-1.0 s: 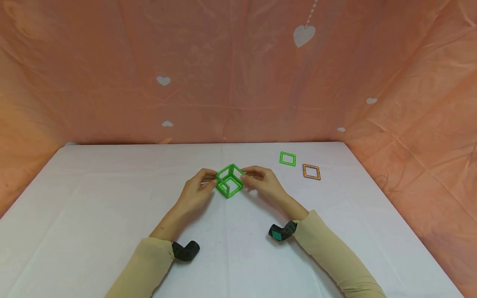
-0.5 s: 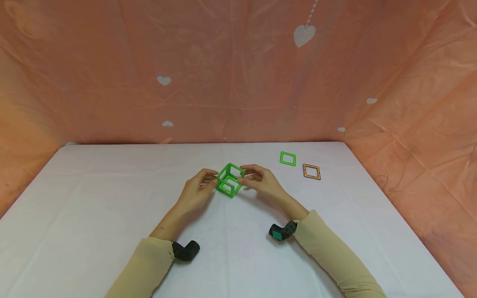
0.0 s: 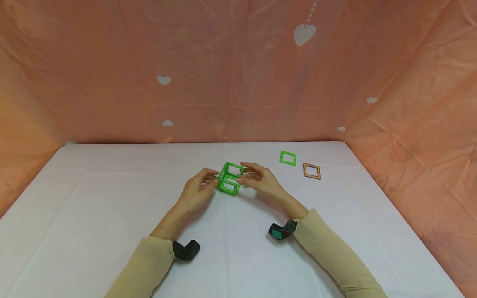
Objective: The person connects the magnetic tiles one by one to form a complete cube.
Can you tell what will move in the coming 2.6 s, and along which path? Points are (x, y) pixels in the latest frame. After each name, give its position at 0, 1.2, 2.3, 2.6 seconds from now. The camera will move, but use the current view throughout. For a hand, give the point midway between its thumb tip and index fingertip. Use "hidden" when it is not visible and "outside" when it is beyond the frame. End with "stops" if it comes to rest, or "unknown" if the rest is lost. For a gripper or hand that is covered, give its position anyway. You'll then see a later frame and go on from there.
left hand: (215, 178) (220, 174) stops
right hand: (237, 173) (236, 170) (245, 166) (251, 164)

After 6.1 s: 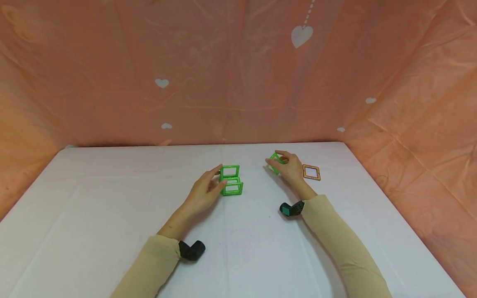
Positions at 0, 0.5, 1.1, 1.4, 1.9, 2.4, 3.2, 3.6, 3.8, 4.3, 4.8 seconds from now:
green square magnetic tile: (276, 163) (268, 165) (262, 166) (259, 168) (255, 169) (251, 171) (244, 178) stops
right hand: (269, 155) (263, 157) (258, 158) (256, 160) (253, 163) (251, 165) (244, 171) (241, 174) stops

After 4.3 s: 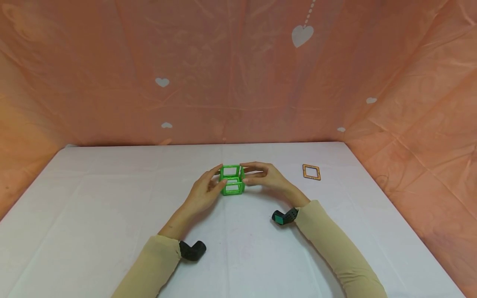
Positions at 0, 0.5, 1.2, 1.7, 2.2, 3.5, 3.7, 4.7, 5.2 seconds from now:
right hand: (239, 174) (239, 174) (242, 174) (255, 172) (266, 171) (295, 165) (297, 166) (304, 169) (300, 173)

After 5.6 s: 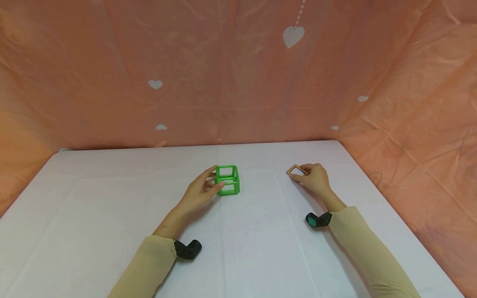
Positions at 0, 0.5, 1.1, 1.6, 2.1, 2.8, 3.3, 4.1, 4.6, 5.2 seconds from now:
orange square magnetic tile: (297, 172) (290, 170) (283, 169) (276, 169) (271, 170) (260, 171) (254, 170) (244, 167) (237, 168) (228, 170)
right hand: (294, 172) (285, 170) (278, 169) (272, 169) (266, 170) (256, 172) (250, 171) (239, 168) (232, 168) (224, 170)

